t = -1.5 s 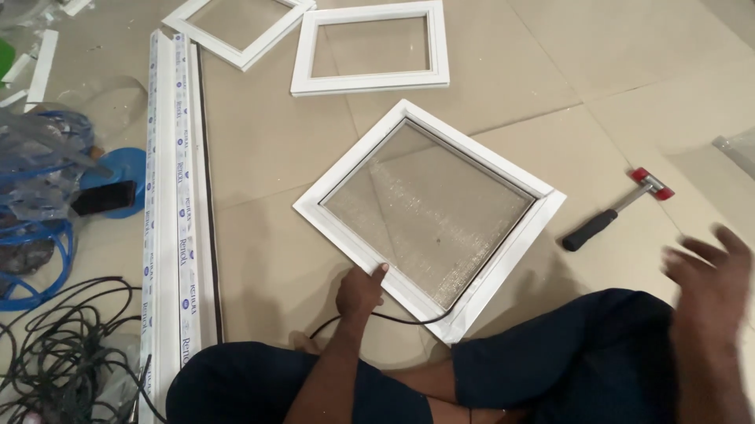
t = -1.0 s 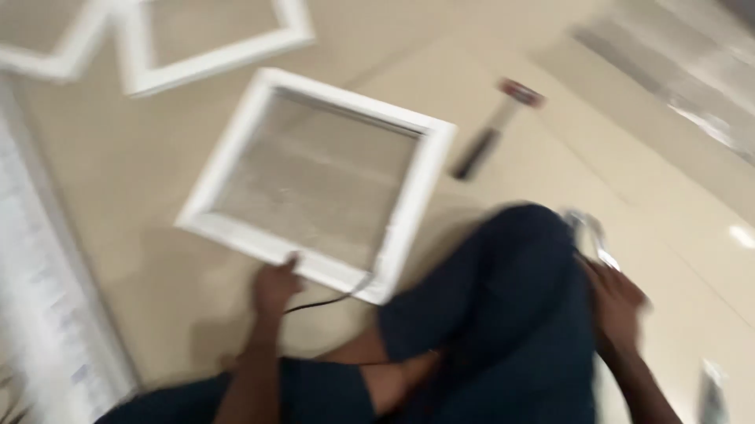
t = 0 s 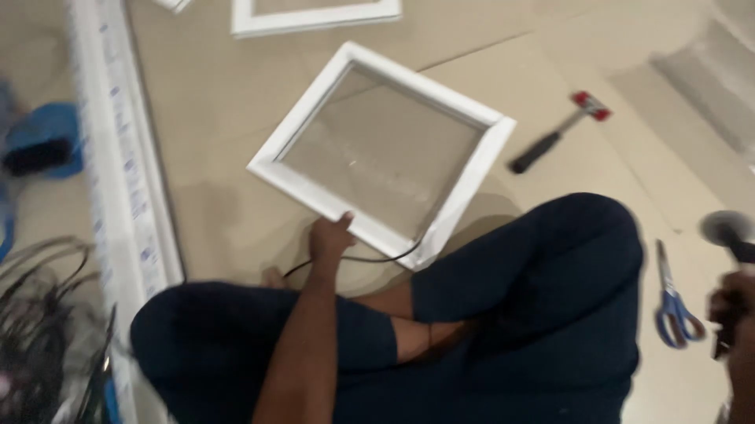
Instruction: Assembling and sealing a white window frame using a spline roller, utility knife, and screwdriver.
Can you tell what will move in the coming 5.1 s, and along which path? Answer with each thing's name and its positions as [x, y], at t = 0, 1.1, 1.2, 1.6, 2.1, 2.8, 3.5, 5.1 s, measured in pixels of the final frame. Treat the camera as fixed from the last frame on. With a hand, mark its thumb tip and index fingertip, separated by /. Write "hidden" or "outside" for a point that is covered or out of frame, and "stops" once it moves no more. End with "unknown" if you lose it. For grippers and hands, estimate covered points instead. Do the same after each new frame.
white square window frame with mesh: [382, 155] [361, 133] [365, 138] [362, 134] [357, 130] [372, 129] [377, 129] [356, 136]
two-wheeled spline roller: [736, 247] [411, 224] [413, 227] [407, 221] [354, 189] [261, 135] [394, 211] [435, 211]
black rubber spline cord: [377, 259] [377, 259] [377, 259] [377, 259] [377, 259] [377, 259] [377, 259] [353, 206]
left hand: [353, 216]/[343, 234] [252, 156]/[203, 142] [249, 154]/[224, 144] [240, 144]/[242, 151] [238, 142]/[239, 151] [240, 139]/[241, 145] [245, 136]/[234, 138] [272, 158]/[261, 158]
right hand: [725, 283]/[719, 302] [409, 235]/[423, 227] [409, 235]/[424, 228] [405, 233]/[422, 220] [352, 198]/[365, 192] [272, 148]/[277, 138] [413, 223]/[414, 206] [421, 222]/[437, 206]

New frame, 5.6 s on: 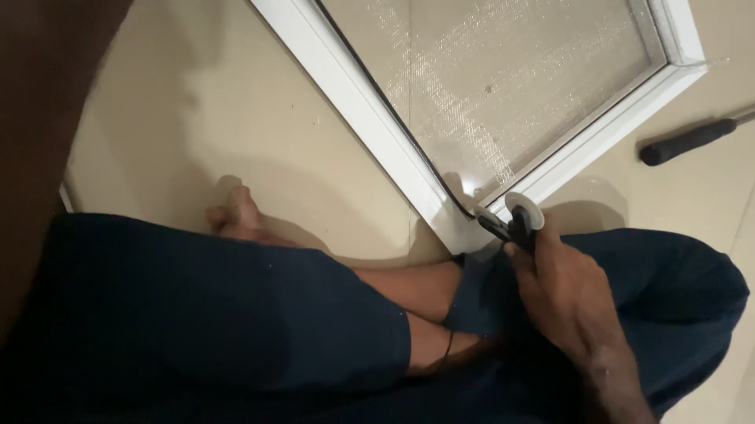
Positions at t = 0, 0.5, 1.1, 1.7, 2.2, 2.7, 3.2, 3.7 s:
two-wheeled spline roller: [514, 228] [516, 211] [549, 205] [505, 211] [483, 211] [478, 213] [481, 222] [475, 204]
black rubber spline cord: [379, 100] [390, 106] [356, 82] [358, 87] [359, 86] [370, 76] [377, 67] [381, 74]
right hand: [510, 252]/[537, 227] [514, 235]/[537, 213] [534, 222]/[540, 206] [499, 234]/[523, 221] [479, 238]/[508, 214] [479, 239]/[505, 221] [481, 248]/[509, 214] [474, 229]/[503, 197]

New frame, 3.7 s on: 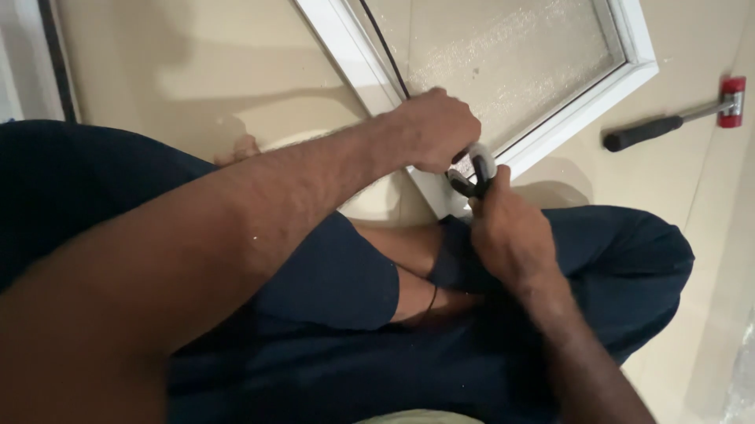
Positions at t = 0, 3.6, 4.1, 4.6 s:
two-wheeled spline roller: [475, 179] [437, 98] [419, 88] [423, 114]
black rubber spline cord: [392, 61] [354, 13] [349, 12] [351, 25]
left hand: [432, 153]/[434, 148] outside outside outside
right hand: [473, 202]/[502, 174] [426, 119]/[451, 94] [416, 113]/[444, 68] [418, 130]/[441, 103]

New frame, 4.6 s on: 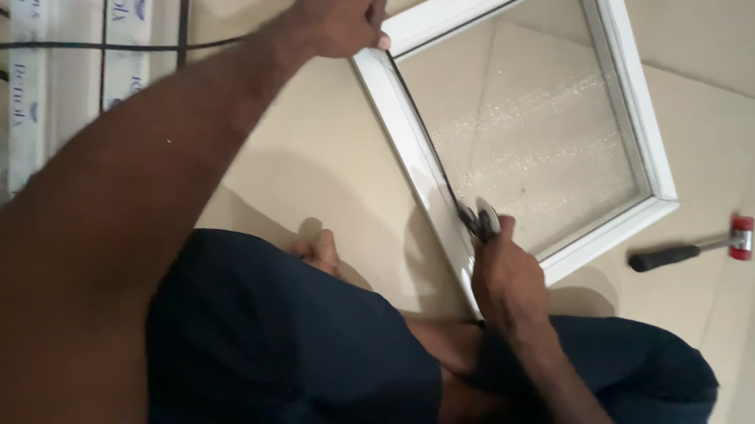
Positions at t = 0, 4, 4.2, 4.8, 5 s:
two-wheeled spline roller: [481, 225] [424, 63] [450, 65] [473, 241] [484, 283]
black rubber spline cord: [425, 132] hidden [421, 53] [397, 159] [397, 159]
right hand: [475, 239]/[499, 218] [414, 89]/[453, 47] [432, 92]/[476, 48] [475, 265]/[498, 236] [491, 309]/[519, 268]

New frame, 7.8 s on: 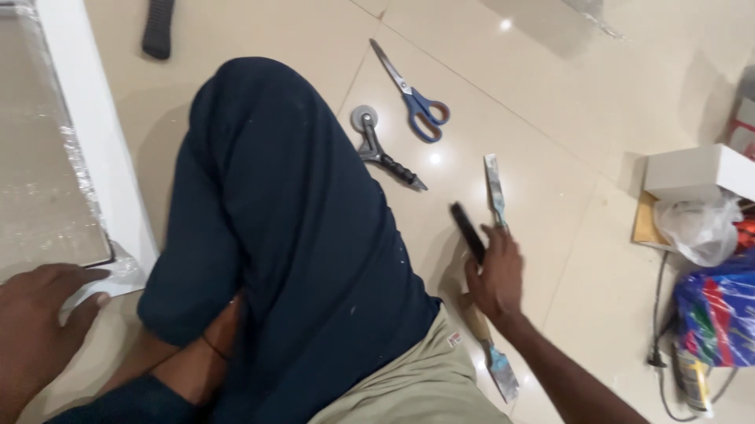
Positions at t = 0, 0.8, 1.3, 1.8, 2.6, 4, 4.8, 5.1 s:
two-wheeled spline roller: [380, 153] [403, 174] hidden hidden hidden hidden hidden hidden
blue-handled scissors: [413, 100] [413, 100] [414, 122] [319, 166] [98, 267] [88, 278] [87, 284] [93, 282]
black and orange utility knife: [470, 233] [466, 265] [466, 265] hidden hidden hidden hidden hidden
left hand: [76, 294]/[72, 276] [83, 317]/[78, 290] [94, 330]/[86, 323] [18, 403]/outside [40, 303]/[63, 282] [70, 286]/[87, 267] [72, 282]/[92, 264] [81, 278]/[98, 260]
right hand: [472, 258]/[487, 226] [388, 186]/[405, 165] [408, 152]/[418, 125] unknown

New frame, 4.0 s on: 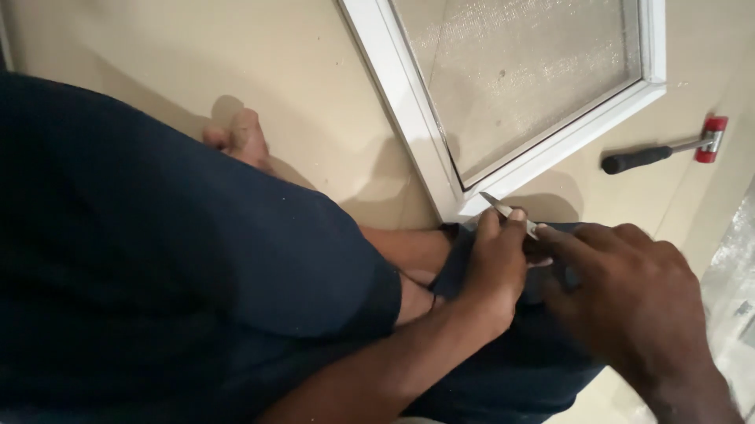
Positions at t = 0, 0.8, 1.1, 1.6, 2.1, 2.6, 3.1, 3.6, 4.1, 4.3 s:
right hand: [548, 283]/[540, 249] [532, 266]/[531, 237] [539, 266]/[533, 242] [540, 278]/[535, 232] [540, 281]/[538, 234] [543, 278]/[541, 233] [540, 274]/[537, 236] stops

